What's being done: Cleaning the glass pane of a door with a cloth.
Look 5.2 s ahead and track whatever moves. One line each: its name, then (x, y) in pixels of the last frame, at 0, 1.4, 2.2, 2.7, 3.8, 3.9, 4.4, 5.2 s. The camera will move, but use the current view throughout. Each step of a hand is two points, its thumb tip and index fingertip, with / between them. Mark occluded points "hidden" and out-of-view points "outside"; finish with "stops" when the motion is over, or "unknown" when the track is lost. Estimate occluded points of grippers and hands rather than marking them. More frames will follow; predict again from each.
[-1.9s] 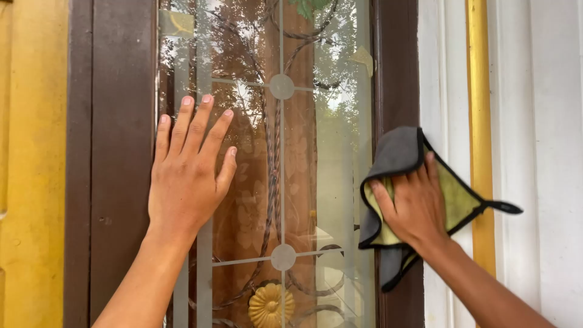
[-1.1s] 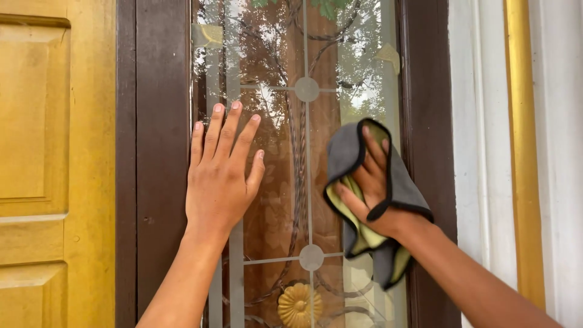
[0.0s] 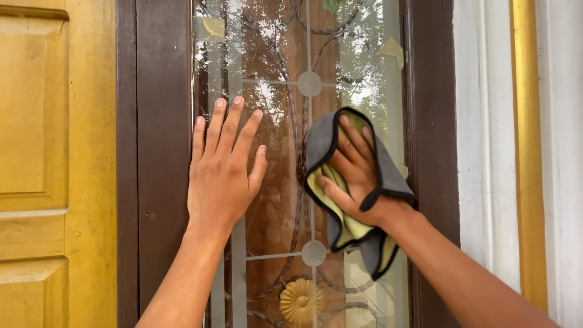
yellow-green and gray cleaning cloth: (355, 190) (338, 216) (340, 199) (314, 212) (371, 194) (379, 185) (390, 216) (401, 203)
left hand: (262, 148)/(258, 112) (292, 174)/(259, 110) (276, 166)/(255, 113) (254, 114)/(254, 112) (438, 150)/(446, 114) (442, 136)/(446, 100) (451, 179)/(463, 136) (446, 158)/(455, 113)
right hand: (322, 180)/(322, 148) (308, 214)/(304, 169) (310, 192)/(327, 150) (395, 171)/(390, 143) (470, 134)/(496, 97) (486, 129)/(496, 97) (484, 137)/(498, 104) (486, 135)/(499, 104)

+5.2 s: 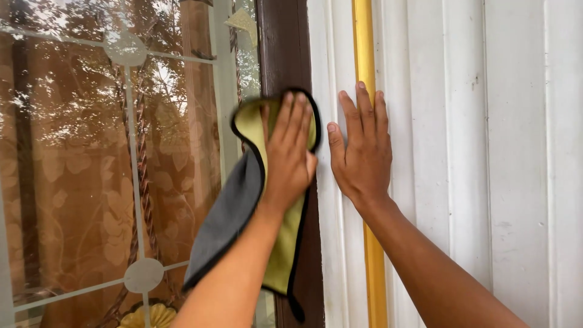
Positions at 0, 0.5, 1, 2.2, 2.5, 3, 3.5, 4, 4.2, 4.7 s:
yellow-green and gray cleaning cloth: (262, 199) (277, 247) (264, 210) (98, 172) outside outside outside outside outside outside
left hand: (305, 148)/(307, 101) (312, 208)/(316, 164) (307, 161)/(307, 117) (175, 107)/(171, 54) (102, 119)/(99, 58) outside outside outside outside outside
right hand: (333, 124)/(343, 94) (336, 128)/(344, 96) (337, 126)/(344, 93) (335, 132)/(342, 97) (317, 150)/(300, 122) (241, 102)/(236, 64) (192, 126)/(186, 75) (196, 143)/(195, 94) (197, 147)/(197, 98) (199, 147)/(198, 101)

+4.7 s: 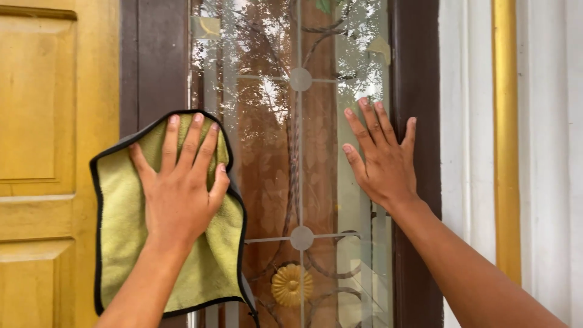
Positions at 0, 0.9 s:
yellow-green and gray cleaning cloth: (170, 217) (152, 194)
left hand: (219, 165)/(214, 127) (210, 149)/(210, 107)

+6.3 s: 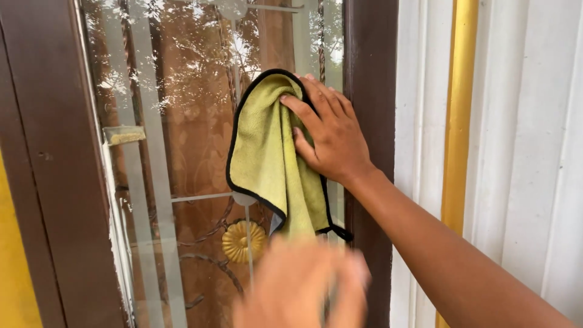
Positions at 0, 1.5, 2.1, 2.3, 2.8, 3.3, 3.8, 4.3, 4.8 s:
yellow-green and gray cleaning cloth: (278, 159) (217, 140) (145, 117) (165, 134) (276, 161) (235, 107) (187, 126) (197, 141) (220, 176)
left hand: (324, 303)/(321, 294) (290, 125)/(256, 60) (192, 85)/(149, 25) (206, 104)/(159, 43) (329, 134)/(327, 86) (297, 71)/(291, 18) (246, 98)/(219, 46) (247, 111)/(225, 68) (280, 153)/(262, 98)
right hand: (295, 128)/(286, 97) (331, 115)/(344, 72) (345, 107)/(369, 64) (350, 108)/(364, 66) (361, 102)/(363, 64) (360, 103)/(366, 66) (355, 108)/(360, 71) (348, 110)/(361, 67) (351, 108)/(364, 66)

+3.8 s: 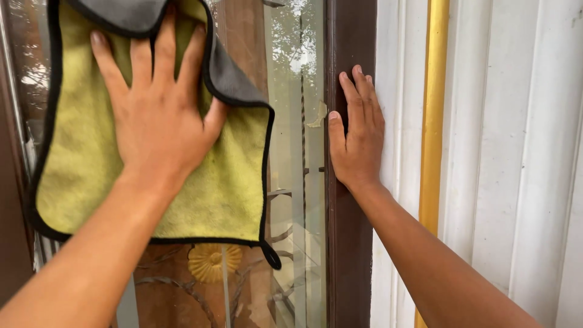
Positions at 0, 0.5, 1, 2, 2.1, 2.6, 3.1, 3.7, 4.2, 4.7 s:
yellow-green and gray cleaning cloth: (153, 128) (165, 145) (193, 186) (123, 145) (119, 141) (192, 154) (266, 199) (273, 193) (136, 116) (91, 104)
left hand: (225, 98)/(195, 37) (225, 113)/(201, 63) (261, 160)/(243, 100) (203, 104)/(175, 39) (199, 102)/(164, 40) (261, 119)/(235, 61) (312, 175)/(318, 131) (320, 167)/(323, 121) (217, 75)/(198, 10) (148, 58)/outside
right hand: (336, 114)/(342, 77) (329, 116)/(344, 73) (332, 114)/(346, 72) (335, 109)/(343, 75) (336, 109)/(345, 74) (339, 111)/(347, 76) (340, 110)/(350, 76) (351, 117)/(352, 76) (342, 114)/(348, 78) (344, 114)/(346, 82)

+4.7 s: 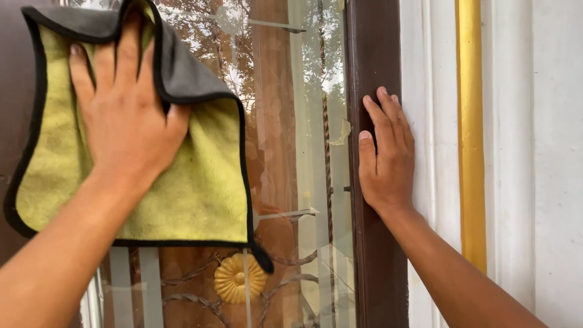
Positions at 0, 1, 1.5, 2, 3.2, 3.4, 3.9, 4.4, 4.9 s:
yellow-green and gray cleaning cloth: (135, 132) (300, 213) (299, 211) (294, 215) (236, 244) (240, 258) (289, 248) (285, 237) (318, 194)
left hand: (181, 91)/(149, 28) (349, 186)/(347, 128) (352, 188)/(348, 128) (345, 194)/(342, 135) (294, 209)/(291, 159) (293, 217)/(288, 168) (261, 214)/(293, 162) (247, 193)/(284, 163) (173, 194)/(187, 143)
right hand: (366, 132)/(366, 101) (377, 132)/(378, 98) (368, 140)/(378, 101) (357, 147)/(377, 102) (353, 166)/(374, 119) (354, 175)/(372, 124) (359, 232)/(348, 188) (309, 225)/(314, 181) (278, 180)/(323, 130)

